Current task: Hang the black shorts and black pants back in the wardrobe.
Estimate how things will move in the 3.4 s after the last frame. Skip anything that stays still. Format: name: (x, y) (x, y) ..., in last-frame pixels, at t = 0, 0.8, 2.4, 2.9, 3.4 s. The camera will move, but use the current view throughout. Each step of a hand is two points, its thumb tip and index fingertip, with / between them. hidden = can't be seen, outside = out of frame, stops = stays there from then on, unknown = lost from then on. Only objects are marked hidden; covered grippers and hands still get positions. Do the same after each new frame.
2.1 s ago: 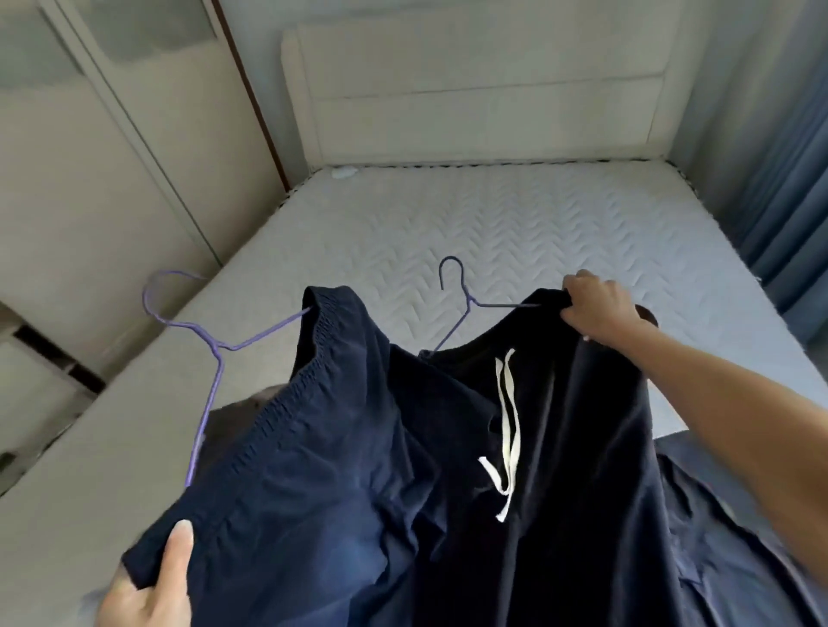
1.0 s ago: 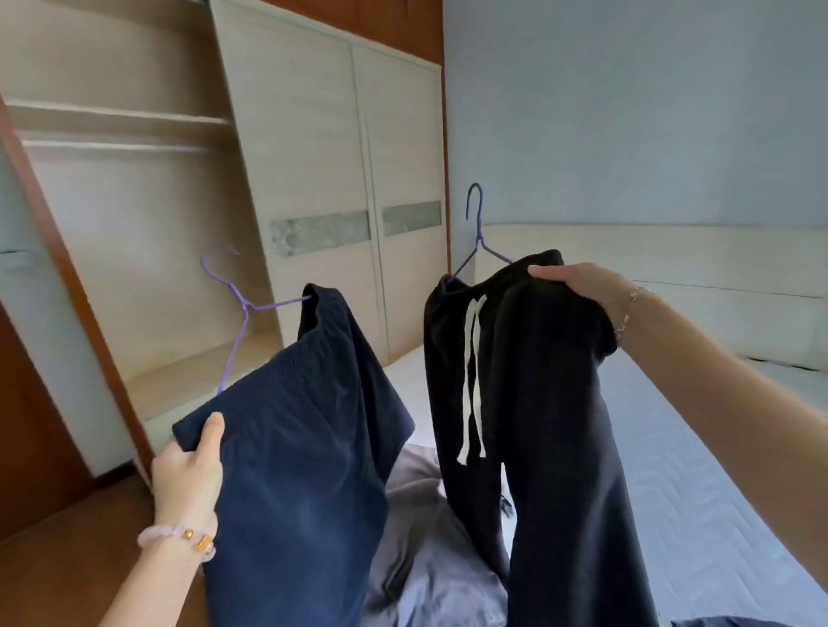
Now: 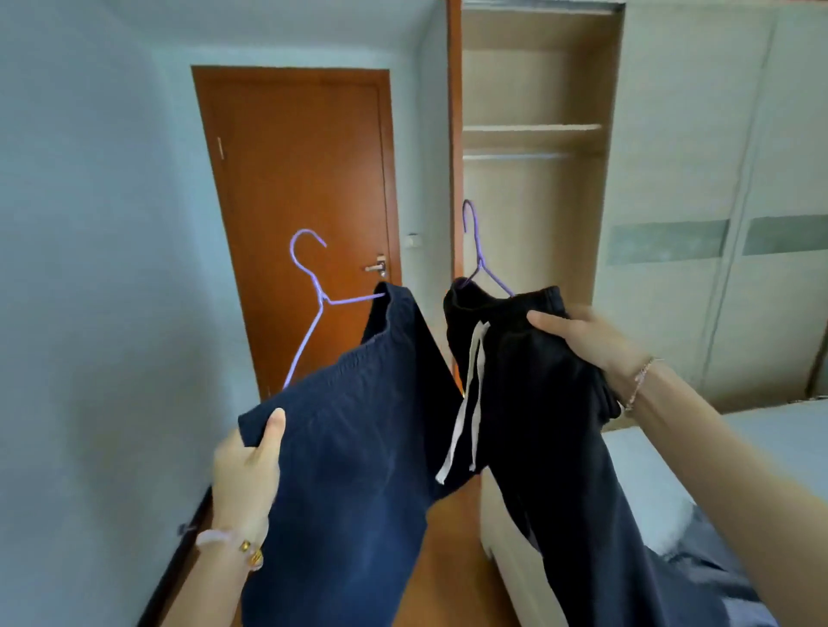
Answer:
dark shorts on a purple hanger: (347, 459) (228, 446) (483, 276) (512, 261) (481, 218)
black drawstring pants on a purple hanger: (543, 446) (350, 410) (508, 268) (534, 251) (516, 214)
left hand: (280, 403)/(290, 420) (212, 390)/(219, 391) (475, 250)/(476, 250) (498, 245)/(498, 247) (477, 205)/(478, 206)
right hand: (532, 317)/(528, 330) (368, 362)/(364, 365) (521, 253)/(520, 252) (540, 242)/(540, 243) (517, 198)/(516, 202)

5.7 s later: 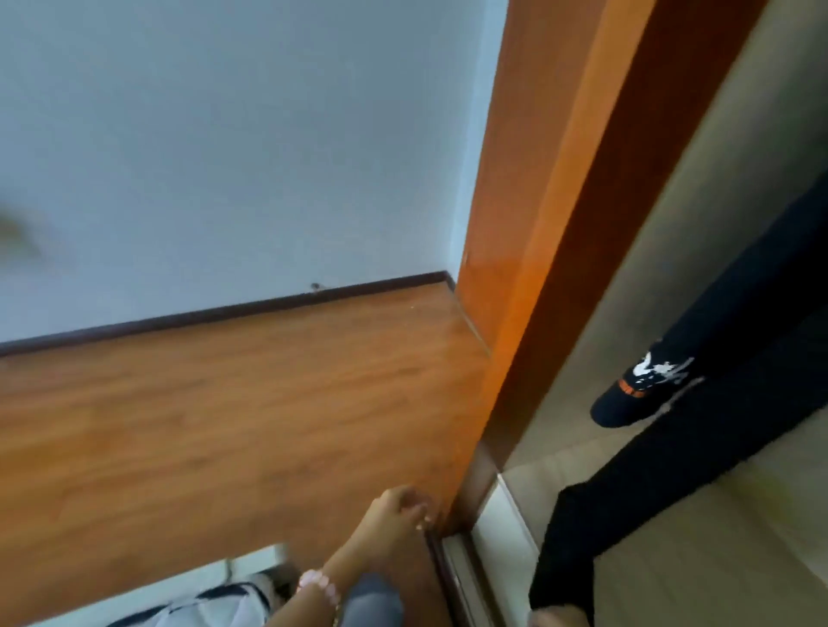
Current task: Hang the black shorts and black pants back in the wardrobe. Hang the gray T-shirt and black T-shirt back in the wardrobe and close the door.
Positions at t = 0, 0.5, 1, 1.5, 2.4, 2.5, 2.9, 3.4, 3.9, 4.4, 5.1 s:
left hand: (420, 515)/(435, 521) outside unknown

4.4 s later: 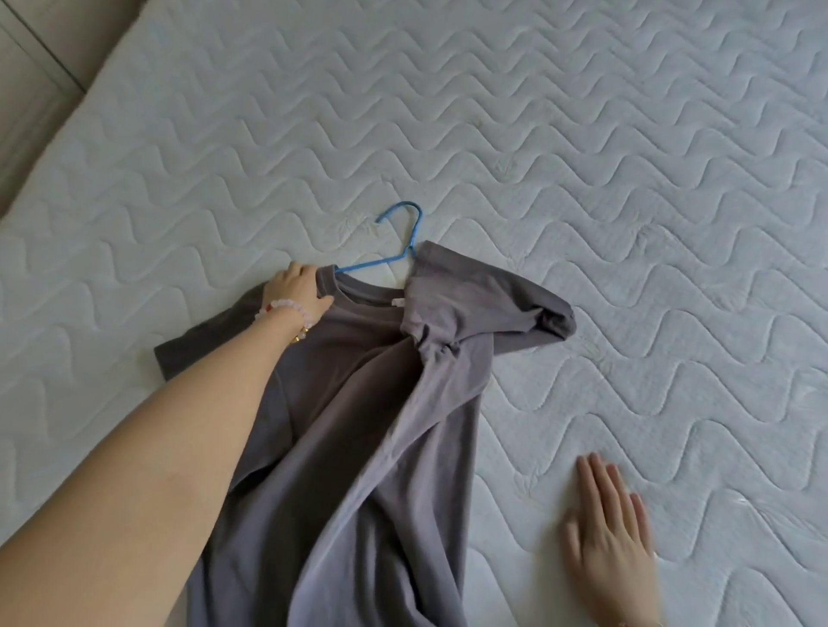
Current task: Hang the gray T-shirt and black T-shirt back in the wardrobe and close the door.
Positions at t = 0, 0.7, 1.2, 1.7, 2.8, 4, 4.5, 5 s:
gray T-shirt on a blue hanger: (369, 433) (317, 512) hidden hidden hidden outside outside hidden
left hand: (331, 296)/(312, 270) (250, 304)/(232, 323) unknown
right hand: (573, 521)/(578, 463) (603, 541)/(600, 492) outside unknown

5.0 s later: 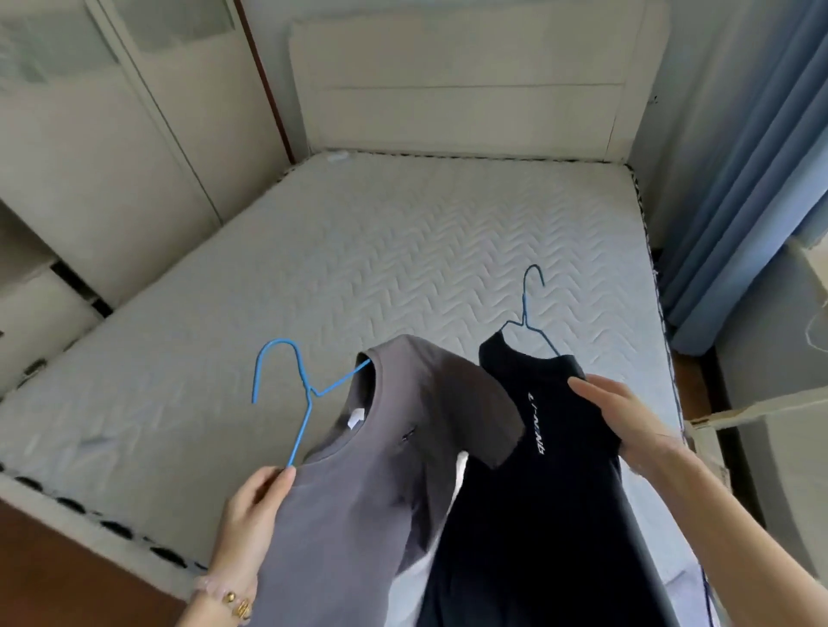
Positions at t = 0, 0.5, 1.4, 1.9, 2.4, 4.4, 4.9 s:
gray T-shirt on a blue hanger: (369, 491) outside outside outside outside outside outside
black Li-Ning T-shirt on a blue hanger: (543, 504) (181, 579) outside outside outside outside outside
right hand: (559, 381)/(554, 387) outside outside outside outside outside outside

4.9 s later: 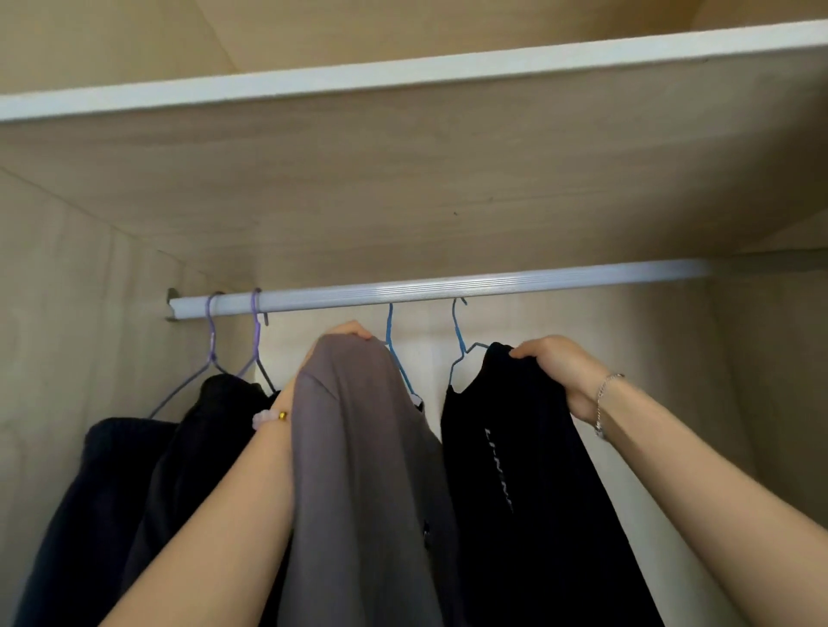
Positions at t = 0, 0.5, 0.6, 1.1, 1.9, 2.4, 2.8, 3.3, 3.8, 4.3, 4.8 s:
dark shorts on a purple hanger: (91, 517) (91, 517) (91, 517) (91, 517) (91, 517) (91, 517) (91, 517) (91, 517) (91, 517) outside outside
black drawstring pants on a purple hanger: (194, 465) (194, 465) (194, 465) (194, 465) (194, 465) (194, 465) (194, 465) (194, 465) (194, 465) (211, 589) (279, 576)
gray T-shirt on a blue hanger: (385, 552) (330, 514) (324, 528) (337, 572) (354, 549) (445, 528) (580, 520) (629, 542) (563, 566) stops
black Li-Ning T-shirt on a blue hanger: (530, 498) (456, 507) (443, 530) (419, 584) (465, 584) (756, 603) outside outside outside stops
right hand: (509, 354)/(506, 364) (482, 358)/(490, 373) (484, 390)/(489, 409) (490, 413)/(481, 413) (510, 363)/(488, 342) (680, 353)/(648, 337) (757, 354)/(722, 338) (743, 358)/(720, 341) (613, 325)/(612, 306) (189, 389)/(243, 362) (296, 439)/(285, 387)

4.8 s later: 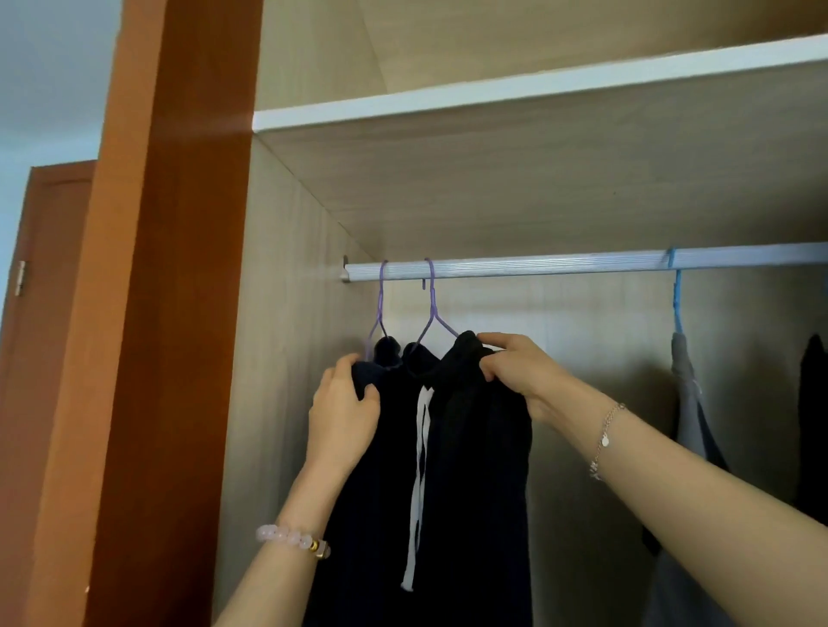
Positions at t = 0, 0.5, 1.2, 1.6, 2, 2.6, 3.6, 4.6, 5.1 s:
dark shorts on a purple hanger: (362, 511) (396, 489) (434, 454) (430, 408) stops
black drawstring pants on a purple hanger: (466, 485) (549, 487) (584, 463) (628, 446) (603, 452) (579, 462) (575, 445) (582, 461) (716, 453)
gray T-shirt on a blue hanger: (692, 517) (692, 517) (692, 517) (692, 517) (749, 462) (757, 485) (804, 498) stops
black Li-Ning T-shirt on a blue hanger: (814, 427) (814, 427) (814, 427) (814, 427) (814, 427) (814, 427) outside outside outside
left hand: (366, 385)/(358, 352) (366, 389)/(366, 369) (381, 399)/(366, 363) (642, 325)/(586, 288) (651, 349)/(603, 322) (577, 342)/(586, 345) (570, 339)/(587, 343) (586, 339)/(545, 317) unknown
right hand: (490, 380)/(466, 340) (597, 388)/(573, 344) (607, 370)/(602, 327) (714, 343)/(718, 290) (758, 384)/(712, 357) (784, 383)/(749, 344) outside outside outside

